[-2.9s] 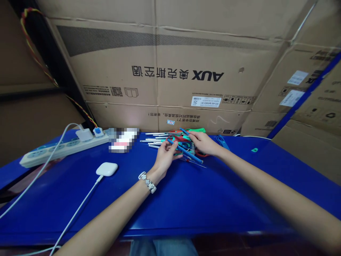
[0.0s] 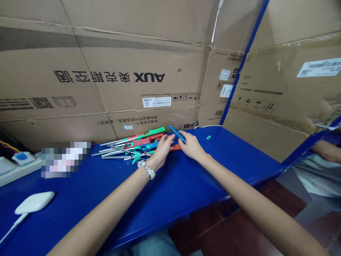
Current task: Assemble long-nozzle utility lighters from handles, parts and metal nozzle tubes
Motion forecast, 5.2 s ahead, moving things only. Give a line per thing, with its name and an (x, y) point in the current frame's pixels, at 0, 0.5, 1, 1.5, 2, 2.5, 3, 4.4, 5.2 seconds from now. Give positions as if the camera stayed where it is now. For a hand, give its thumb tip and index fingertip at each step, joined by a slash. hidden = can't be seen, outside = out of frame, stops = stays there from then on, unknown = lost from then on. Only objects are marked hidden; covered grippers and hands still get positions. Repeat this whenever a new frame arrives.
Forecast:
orange long-nozzle lighter: (175, 148) (175, 148) (175, 148) (175, 148) (168, 151) (168, 148) (165, 146) (155, 175) (149, 175)
blue lighter handle shell: (177, 134) (174, 138) (166, 143) stops
small purple-handled screwdriver: (149, 163) (149, 163) (149, 163) (149, 163) (149, 163) (149, 163) (149, 163) (150, 159) (149, 146)
right hand: (179, 140)/(177, 133) (178, 139)/(179, 135) (143, 154)/(145, 151) (149, 157)/(147, 154) (156, 153)/(152, 151) (161, 154)/(158, 150) (153, 152)/(149, 146) (150, 162)/(149, 163) (142, 138)/(145, 139)

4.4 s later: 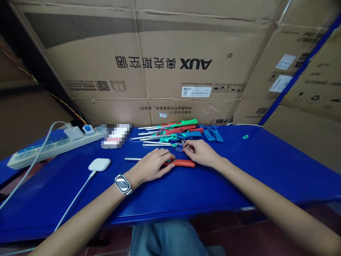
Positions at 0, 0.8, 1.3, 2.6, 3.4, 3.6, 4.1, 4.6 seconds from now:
orange long-nozzle lighter: (180, 163) (175, 160) (174, 156) (171, 155) stops
small purple-handled screwdriver: (182, 146) (187, 133) (185, 129) (183, 136) (179, 138) (179, 138) (179, 138) (181, 137)
left hand: (174, 164)/(175, 160) (177, 160)/(173, 157) (180, 159)/(176, 156) (180, 159)/(176, 157) (179, 160)/(178, 155) stops
right hand: (185, 149)/(183, 150) (186, 124)/(187, 125) (178, 130)/(184, 128) (176, 136)/(179, 137) (175, 141)/(174, 144) (174, 140)/(174, 140) (176, 138)/(176, 143) (177, 136)/(183, 141)

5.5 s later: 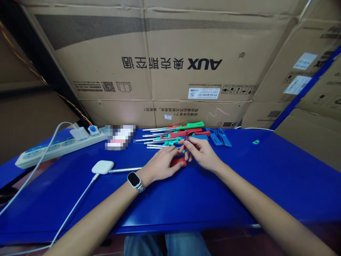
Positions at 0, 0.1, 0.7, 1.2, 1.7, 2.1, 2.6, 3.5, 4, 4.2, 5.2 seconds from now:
small purple-handled screwdriver: (186, 142) (186, 143) (192, 139) (190, 141) (192, 143) (193, 142) (190, 140) (189, 143) (190, 146) (191, 143) (188, 144)
left hand: (183, 162)/(183, 157) (180, 151)/(183, 147) (194, 136)/(190, 136) (189, 138)/(193, 135) (190, 139)/(195, 139) (193, 140)/(192, 137) (194, 143)/(188, 140) (189, 137)/(194, 138) (193, 139)/(199, 138) (193, 138)/(189, 137) (190, 135)/(194, 136)
right hand: (184, 143)/(182, 150) (184, 143)/(182, 151) (181, 145)/(187, 144) (182, 149)/(190, 149) (186, 150)/(187, 148) (185, 148)/(190, 149) (184, 149)/(190, 148) (186, 148)/(187, 148) (187, 147)/(186, 151) (182, 146)/(185, 145) (184, 146)/(186, 144)

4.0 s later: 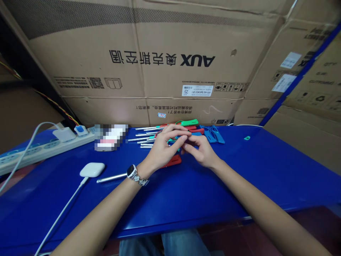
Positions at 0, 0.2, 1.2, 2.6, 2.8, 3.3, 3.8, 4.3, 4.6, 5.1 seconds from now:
small purple-handled screwdriver: (184, 144) (186, 141) (182, 141) (184, 142) (186, 138) (188, 137) (189, 150) (189, 148) (187, 143) (181, 147)
left hand: (187, 137)/(193, 136) (187, 135)/(184, 135) (184, 133)/(188, 134) (187, 135)/(186, 135) (186, 135)/(183, 132) (181, 140)/(180, 143) (179, 160)/(179, 161) (178, 162)/(179, 161) (177, 154)/(177, 153) (157, 153)/(158, 154)
right hand: (181, 145)/(181, 149) (177, 144)/(180, 143) (178, 144)/(180, 142) (177, 144)/(179, 142) (177, 143)/(184, 145) (184, 137)/(185, 141) (179, 145)/(185, 148) (178, 143)/(185, 145) (180, 145)/(184, 145) (176, 149)/(181, 150)

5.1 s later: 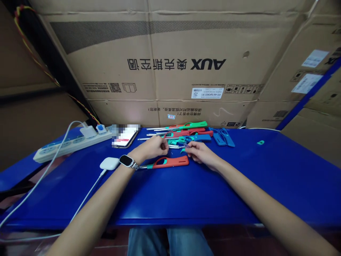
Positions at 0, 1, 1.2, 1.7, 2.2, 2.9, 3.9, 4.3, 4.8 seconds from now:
orange long-nozzle lighter: (172, 162) (172, 143) (173, 143) (177, 146) (188, 142) (186, 171) (195, 175) (191, 179) (189, 181)
small purple-handled screwdriver: (189, 147) (193, 154) (180, 160) stops
small green nozzle collar: (150, 166) hidden hidden hidden (176, 131) (173, 143) (172, 137) (161, 130) (155, 130)
left hand: (165, 152)/(166, 154) (163, 151)/(163, 142) (163, 150)/(164, 141) (169, 151)/(170, 141) (166, 122)/(163, 122) (168, 124)/(171, 134) (174, 130)/(175, 133) (159, 121)/(166, 131) (154, 124)/(152, 134)
right hand: (183, 150)/(188, 151) (190, 159)/(185, 156) (183, 163)/(179, 160) (190, 152)/(190, 145) (183, 147)/(187, 152) (170, 146)/(170, 152) (177, 145)/(175, 152) (172, 150)/(170, 156) (169, 153)/(168, 160)

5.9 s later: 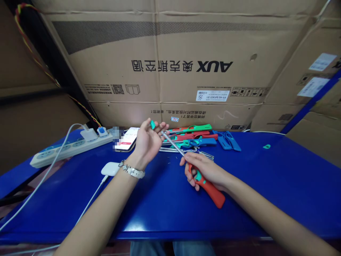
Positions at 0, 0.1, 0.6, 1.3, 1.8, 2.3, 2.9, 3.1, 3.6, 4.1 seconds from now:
orange long-nozzle lighter: (206, 186) (209, 181) (212, 171) (211, 171) (211, 174) (206, 174) (193, 157) (193, 158) (191, 158) (184, 146)
left hand: (155, 120)/(156, 127) (159, 122)/(160, 126) (181, 152)/(186, 152) (173, 145)/(174, 143) (174, 145)/(176, 144) (174, 143)/(176, 143) (188, 145)/(187, 143) (186, 144)/(185, 141) (186, 146)/(181, 145) (179, 141)/(176, 142)
right hand: (183, 155)/(182, 163) (188, 149)/(186, 157) (197, 142)/(193, 146) (196, 143)/(193, 148) (193, 146)/(190, 151) (196, 155)/(186, 148) (187, 156)/(184, 139) (187, 155)/(185, 138) (185, 157)/(182, 142) (183, 146)/(176, 146)

